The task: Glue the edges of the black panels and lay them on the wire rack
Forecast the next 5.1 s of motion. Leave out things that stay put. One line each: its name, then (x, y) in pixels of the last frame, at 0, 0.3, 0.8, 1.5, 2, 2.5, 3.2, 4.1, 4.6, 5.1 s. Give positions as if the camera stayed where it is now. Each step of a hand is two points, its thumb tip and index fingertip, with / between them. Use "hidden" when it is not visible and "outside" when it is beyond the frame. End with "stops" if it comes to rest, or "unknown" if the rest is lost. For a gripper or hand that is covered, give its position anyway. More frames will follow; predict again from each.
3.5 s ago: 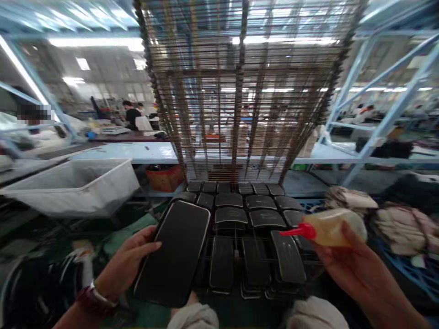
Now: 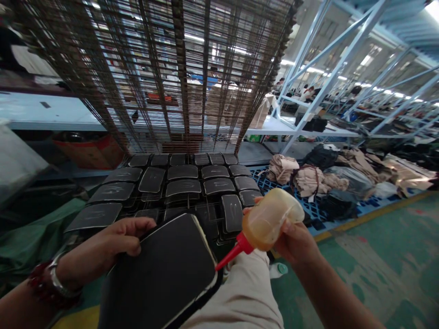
glue bottle with red nozzle: (270, 221) (269, 212) (263, 206) (245, 234) (235, 259) (244, 239) (237, 242) (228, 241) (221, 244) (210, 234)
black rounded panel: hidden (161, 265) (168, 256) (166, 263) (164, 254) (159, 239) (174, 232) (177, 220) (178, 215) (184, 215)
right hand: (282, 221)/(261, 197) (279, 210)/(267, 191) (271, 203)/(265, 199) (255, 236)/(246, 214) (247, 271)/(232, 234) (253, 244)/(244, 217) (246, 247)/(240, 222) (240, 238)/(231, 227) (229, 237)/(216, 233) (220, 227)/(208, 226)

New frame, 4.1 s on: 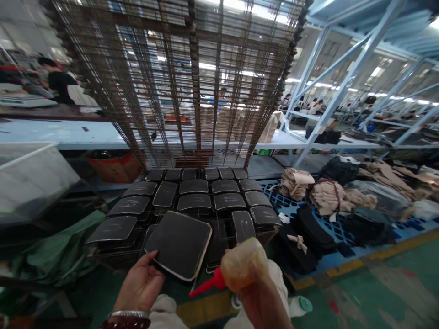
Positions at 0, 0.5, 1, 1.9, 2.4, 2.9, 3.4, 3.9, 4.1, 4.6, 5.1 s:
glue bottle with red nozzle: (241, 265) (234, 268) (222, 256) (261, 242) (275, 232) (278, 234) (274, 237) (265, 259) (262, 270) (256, 305) (245, 262)
black rounded panel: (189, 238) (191, 232) (196, 233) (179, 276) (174, 288) (176, 282) (177, 279) (173, 296) (171, 300) (171, 284) (175, 270)
right hand: (254, 262)/(244, 249) (243, 260)/(229, 255) (233, 248)/(221, 246) (268, 234)/(254, 232) (285, 234)/(270, 215) (287, 230)/(276, 220) (281, 233)/(275, 228) (273, 260)/(266, 238) (272, 275)/(262, 242) outside/(251, 268) (254, 255)/(245, 249)

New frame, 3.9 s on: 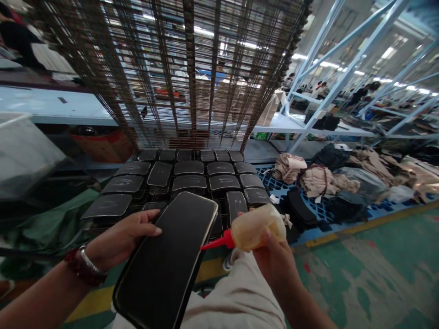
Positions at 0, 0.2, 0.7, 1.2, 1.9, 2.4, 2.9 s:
glue bottle with red nozzle: (256, 228) (252, 237) (245, 265) (237, 232) (234, 226) (230, 224) (270, 208)
black rounded panel: (168, 260) (166, 263) (165, 251) (169, 239) (186, 243) (190, 238) (192, 218)
left hand: (166, 232)/(177, 219) (167, 231)/(177, 218) (164, 226)/(170, 215) (163, 223)/(168, 213) (178, 226)/(181, 217) (180, 223)/(181, 214) (187, 209)/(188, 209)
right hand: (263, 229)/(258, 211) (261, 241)/(254, 215) (259, 283)/(242, 236) (245, 226)/(237, 221) (241, 228)/(232, 207) (239, 215)/(233, 210) (274, 204)/(271, 204)

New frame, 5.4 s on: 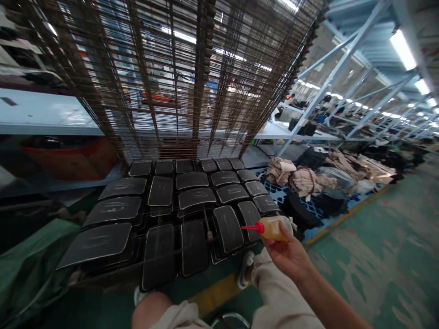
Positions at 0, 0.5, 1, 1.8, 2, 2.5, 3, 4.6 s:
glue bottle with red nozzle: (274, 228) (291, 227) (343, 206) (378, 222) (376, 223) (374, 226) (386, 240) (346, 249)
black rounded panel: hidden hidden hidden outside outside outside (295, 328) (260, 310)
right hand: (275, 222)/(272, 221) (292, 223)/(287, 220) (361, 201)/(336, 193) (402, 220)/(352, 198) (398, 221)/(352, 201) (394, 224)/(353, 213) (415, 242)/(356, 216) (360, 246)/(332, 230)

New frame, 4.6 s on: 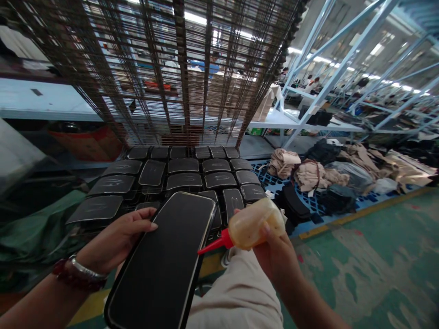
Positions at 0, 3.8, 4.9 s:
glue bottle with red nozzle: (254, 225) (208, 240) (267, 190)
black rounded panel: (165, 261) (187, 215) (167, 250)
left hand: (164, 230)/(166, 216) (191, 237)/(195, 233) (144, 256)/(166, 219)
right hand: (263, 222)/(254, 209) (219, 234)/(210, 232) (278, 187)/(265, 185)

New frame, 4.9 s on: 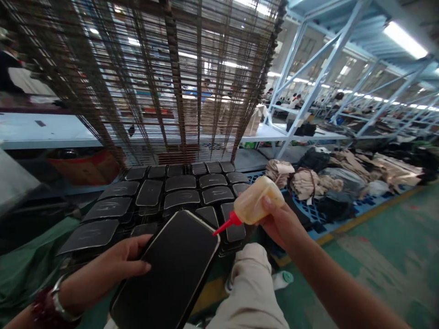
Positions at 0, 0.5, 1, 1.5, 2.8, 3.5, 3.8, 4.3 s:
glue bottle with red nozzle: (257, 202) (260, 207) (256, 215) (248, 237) (232, 245) (231, 235) (229, 223) (242, 211)
black rounded panel: (167, 271) (164, 272) (165, 271) (162, 282) (175, 260) (183, 274) (183, 277) (113, 259)
left hand: (144, 279)/(166, 239) (143, 276)/(160, 241) (155, 267)/(165, 241) (161, 258)/(170, 239) (163, 248)/(165, 236) (173, 254)/(176, 242) (174, 254)/(177, 243) (100, 263)/(102, 248)
right hand: (264, 199)/(255, 197) (267, 205)/(260, 194) (263, 212)/(257, 209) (255, 236)/(249, 220) (240, 236)/(232, 233) (236, 233)/(229, 216) (233, 227)/(229, 209) (243, 205)/(241, 204)

